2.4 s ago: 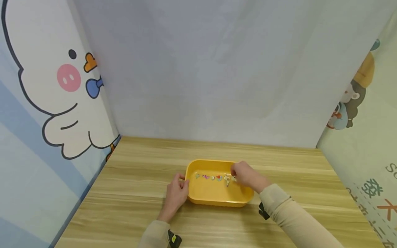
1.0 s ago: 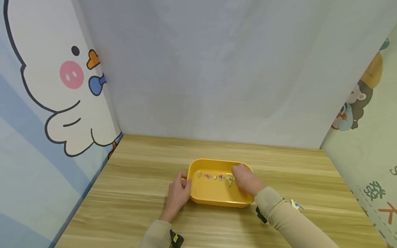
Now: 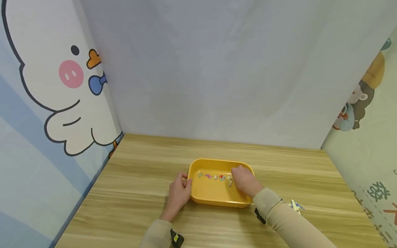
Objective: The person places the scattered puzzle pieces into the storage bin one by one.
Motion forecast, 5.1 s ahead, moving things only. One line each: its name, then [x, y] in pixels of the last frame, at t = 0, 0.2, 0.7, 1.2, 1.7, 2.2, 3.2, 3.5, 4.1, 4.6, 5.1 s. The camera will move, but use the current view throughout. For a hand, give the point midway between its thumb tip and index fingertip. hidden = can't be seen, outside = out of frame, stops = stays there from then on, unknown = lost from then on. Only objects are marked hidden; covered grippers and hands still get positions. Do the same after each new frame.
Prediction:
purple puzzle piece: hidden hidden hidden hidden hidden [290, 210] [290, 210] [290, 210] [289, 208] [283, 203] [272, 186]
right hand: [231, 174] [231, 174] [232, 175] [233, 176] [234, 173] [258, 171] [290, 198] [286, 201] [281, 204] [274, 197] [264, 180]

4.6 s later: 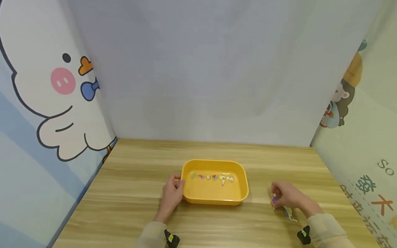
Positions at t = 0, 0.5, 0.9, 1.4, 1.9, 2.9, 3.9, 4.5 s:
purple puzzle piece: [274, 200] [263, 184] [254, 173] [247, 172] [240, 173] [220, 175] [202, 187] [197, 191]
right hand: [266, 195] [255, 178] [246, 169] [240, 168] [235, 168] [216, 171] [199, 183] [194, 186]

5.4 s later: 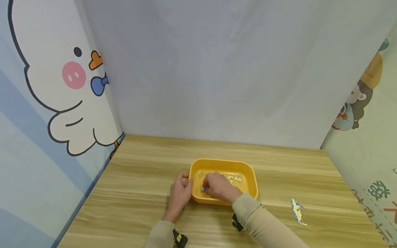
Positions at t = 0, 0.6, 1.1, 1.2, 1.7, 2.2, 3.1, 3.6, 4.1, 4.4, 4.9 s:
large white and blue puzzle piece: [298, 211] [298, 211] [298, 211] [298, 211] [298, 211] [298, 211] [298, 211] [298, 211] [298, 211] [298, 211] [306, 213]
right hand: [202, 186] [204, 187] [210, 183] [212, 182] [227, 174] [237, 175] [257, 176] [270, 181] [284, 197] [290, 202] [291, 202]

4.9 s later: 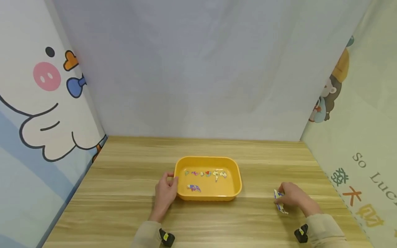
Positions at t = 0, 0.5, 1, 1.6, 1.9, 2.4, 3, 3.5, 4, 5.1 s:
large white and blue puzzle piece: [279, 202] [279, 201] [278, 202] [270, 202] [266, 198] [260, 189] [238, 174] [226, 174] [217, 178] [214, 184]
right hand: [271, 193] [269, 191] [269, 189] [265, 189] [263, 187] [259, 181] [239, 170] [226, 169] [220, 172] [216, 179]

